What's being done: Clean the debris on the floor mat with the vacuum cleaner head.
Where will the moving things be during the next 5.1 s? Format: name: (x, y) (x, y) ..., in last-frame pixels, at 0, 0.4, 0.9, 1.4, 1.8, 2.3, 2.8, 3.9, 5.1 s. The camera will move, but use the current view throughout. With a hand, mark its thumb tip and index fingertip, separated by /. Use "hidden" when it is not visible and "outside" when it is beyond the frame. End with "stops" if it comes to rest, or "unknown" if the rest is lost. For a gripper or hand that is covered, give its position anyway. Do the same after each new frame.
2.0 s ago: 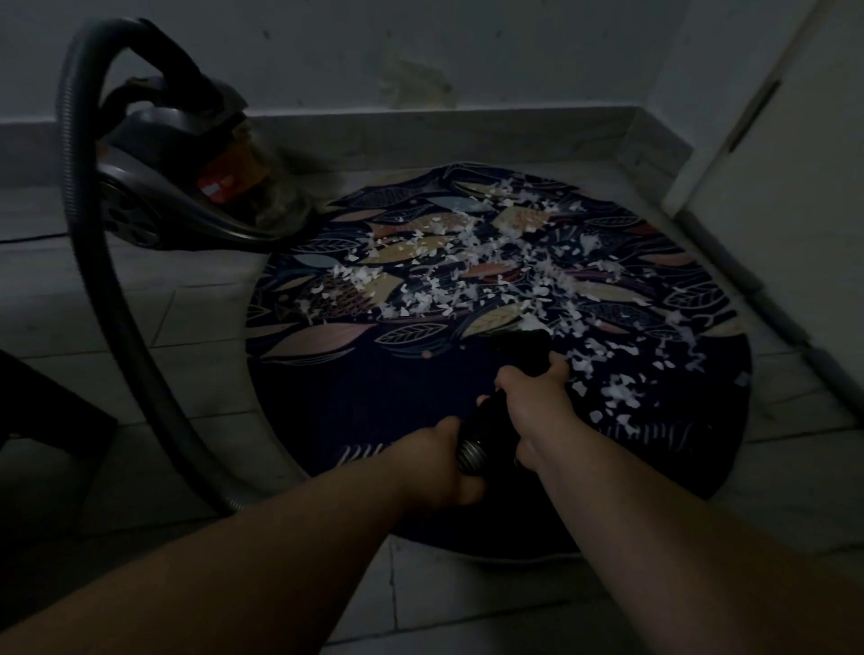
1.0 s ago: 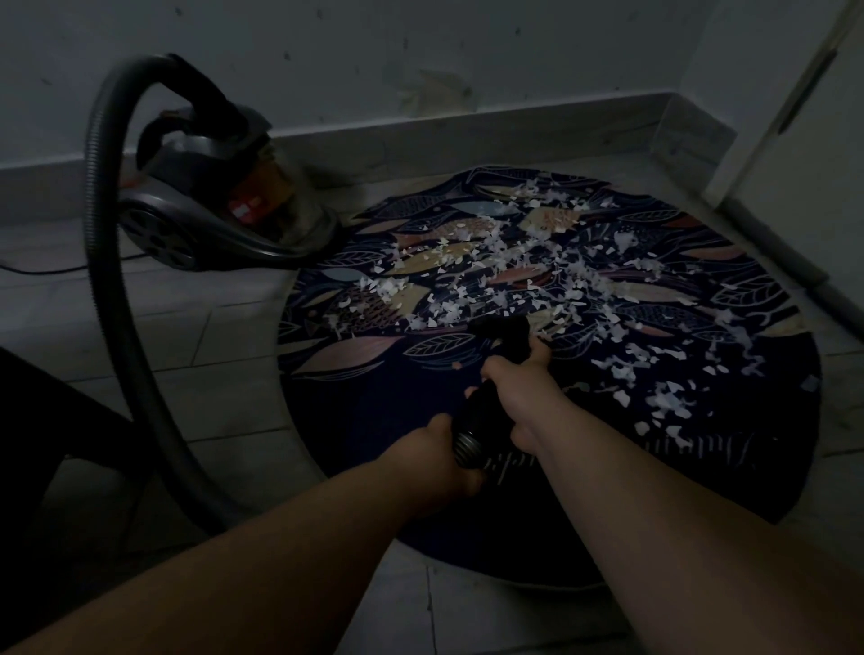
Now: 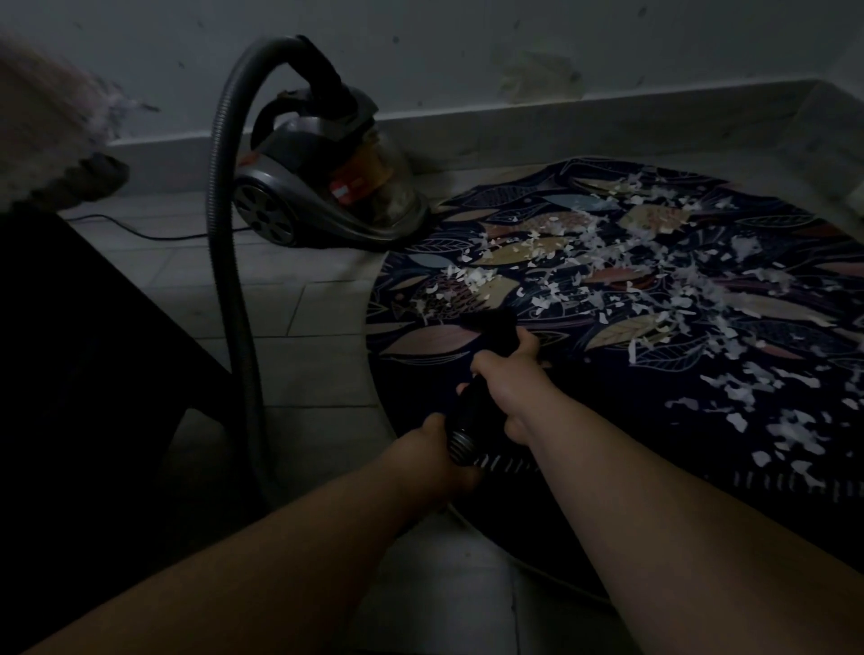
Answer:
black vacuum cleaner head with hose handle: (485, 371) (440, 370) (455, 369) (556, 365) (631, 371) (680, 369) (609, 357) (592, 355) (615, 340)
left hand: (486, 467)/(453, 435) (442, 467)/(413, 433) (454, 465)/(425, 430) (549, 452)/(526, 377) (621, 456)/(597, 376) (664, 447)/(626, 371) (604, 453)/(574, 369) (590, 444)/(562, 365) (611, 422)/(574, 348)
right hand: (476, 366)/(511, 327) (427, 368)/(463, 322) (441, 366)/(471, 325) (551, 349)/(588, 320) (625, 352)/(666, 334) (659, 359)/(716, 349) (604, 347)/(643, 327) (585, 343)/(623, 326) (608, 325)/(646, 309)

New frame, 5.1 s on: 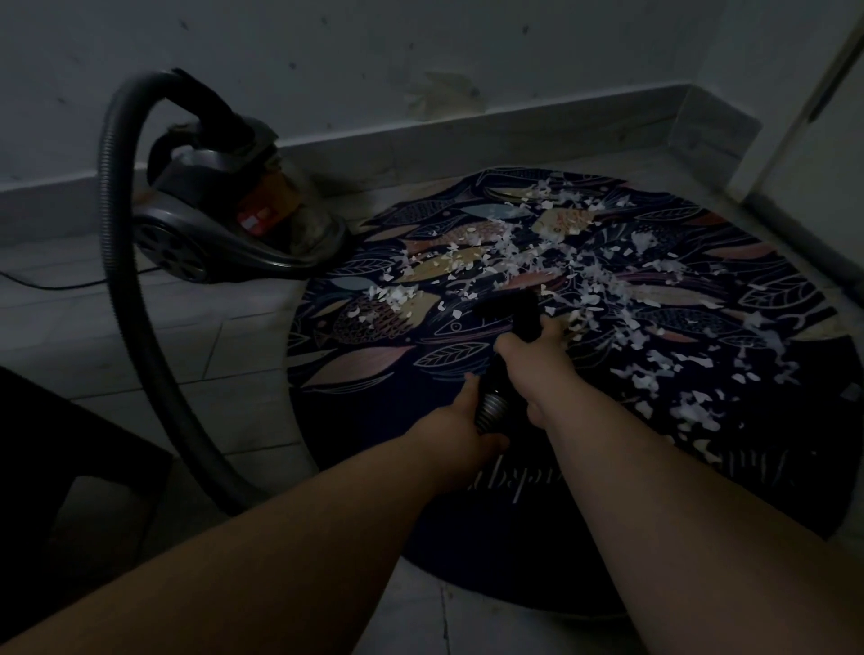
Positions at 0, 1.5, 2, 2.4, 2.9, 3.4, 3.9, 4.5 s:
black vacuum cleaner head with hose handle: (509, 351) (450, 356) (498, 317) (507, 305) (477, 304) (425, 306) (370, 317) (364, 315)
left hand: (507, 434)/(472, 364) (446, 437)/(417, 369) (477, 384)/(457, 321) (486, 373)/(485, 303) (446, 367)/(458, 302) (397, 375)/(406, 307) (344, 395)/(355, 326) (335, 393)/(346, 331)
right hand: (502, 337)/(540, 316) (447, 340)/(487, 319) (500, 303)/(548, 296) (504, 295)/(546, 285) (476, 300)/(521, 280) (427, 299)/(466, 283) (368, 311)/(410, 288) (357, 308)/(398, 284)

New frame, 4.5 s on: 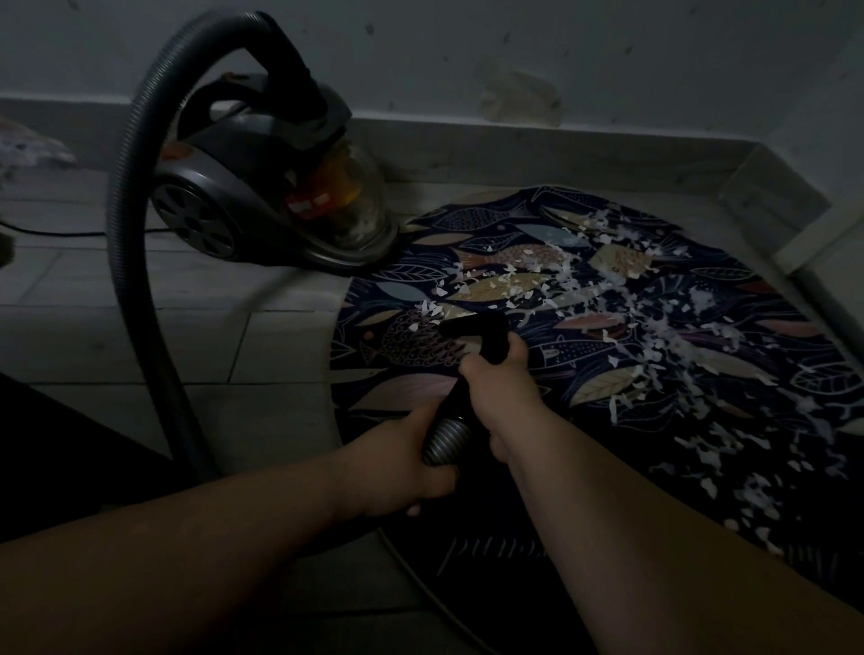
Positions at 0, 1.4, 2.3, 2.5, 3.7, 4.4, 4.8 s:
black vacuum cleaner head with hose handle: (478, 371) (542, 368) (652, 420) (655, 459) outside outside outside
left hand: (457, 472)/(460, 390) (522, 458)/(529, 378) (607, 496)/(633, 418) (595, 550)/(629, 460) outside outside outside
right hand: (466, 359)/(503, 331) (537, 353)/(576, 339) (650, 404)/(695, 413) (649, 450)/(699, 460) outside outside outside

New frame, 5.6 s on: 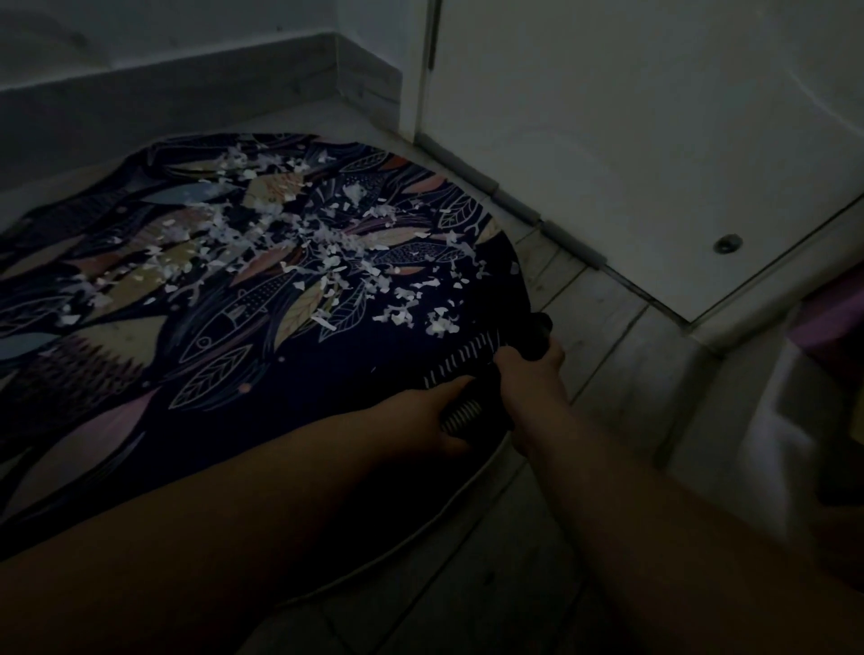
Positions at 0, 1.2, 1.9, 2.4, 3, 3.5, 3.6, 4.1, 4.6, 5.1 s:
black vacuum cleaner head with hose handle: (502, 367) (438, 379) (408, 367) (357, 370) (339, 366) (410, 368) (431, 367) (483, 372) (474, 357) (481, 345)
left hand: (468, 443)/(472, 369) (394, 476)/(407, 388) (377, 465)/(383, 376) (326, 474)/(332, 379) (305, 481)/(316, 380) (373, 469)/(386, 378) (392, 464)/(408, 377) (448, 462)/(456, 381) (443, 447)/(446, 366) (458, 430)/(454, 354)
right hand: (504, 353)/(550, 335) (429, 375)/(484, 345) (401, 363)/(454, 332) (354, 363)/(407, 333) (334, 361)/(387, 333) (409, 366)/(460, 344) (431, 364)/(482, 344) (482, 365)/(527, 346) (468, 353)/(512, 331) (477, 339)/(522, 316)

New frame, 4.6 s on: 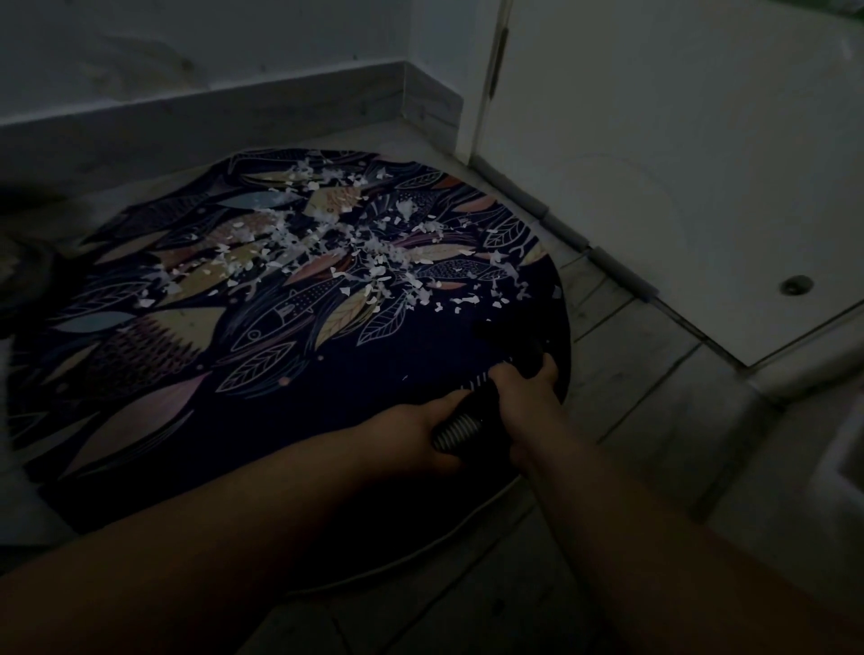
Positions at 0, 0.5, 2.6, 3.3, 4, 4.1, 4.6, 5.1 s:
black vacuum cleaner head with hose handle: (502, 374) (511, 363) (295, 428) (427, 378) (548, 332) (554, 329) (572, 320) (581, 321)
left hand: (461, 459)/(473, 380) (479, 445)/(483, 370) (200, 556)/(243, 449) (363, 469)/(392, 388) (509, 392)/(519, 339) (518, 385)/(527, 333) (524, 387)/(516, 332) (535, 391)/(532, 358)
right hand: (497, 370)/(545, 353) (508, 357)/(556, 339) (289, 407)/(351, 395) (429, 368)/(473, 375) (541, 333)/(587, 338) (546, 330)/(590, 331) (563, 321)/(600, 319) (575, 321)/(613, 318)

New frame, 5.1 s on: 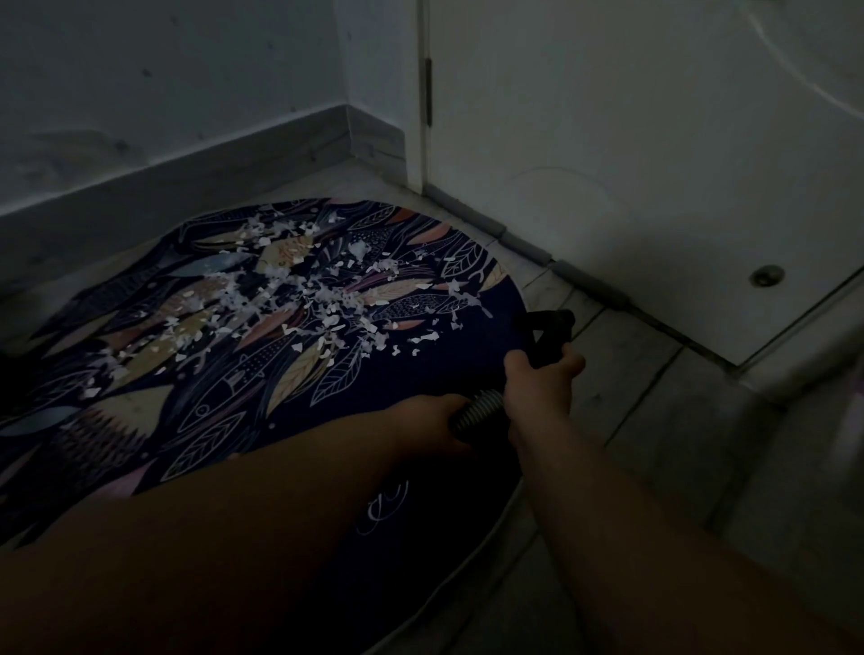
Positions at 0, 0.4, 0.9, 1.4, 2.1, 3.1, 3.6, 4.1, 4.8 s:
black vacuum cleaner head with hose handle: (522, 358) (508, 358) (472, 371) (417, 397) (306, 418) (311, 397) (283, 404) (381, 386) (481, 357)
left hand: (476, 447)/(477, 405) (470, 454)/(473, 369) (439, 474)/(442, 384) (380, 511)/(388, 408) (260, 556)/(269, 436) (273, 521)/(275, 412) (247, 537)/(245, 424) (347, 505)/(347, 402) (446, 449)/(450, 364)
right hand: (515, 359)/(561, 347) (499, 358)/(548, 340) (467, 368)/(516, 345) (413, 394)/(467, 364) (298, 414)/(355, 382) (304, 391)/(354, 362) (273, 395)/(326, 368) (376, 376)/(424, 356) (475, 350)/(522, 335)

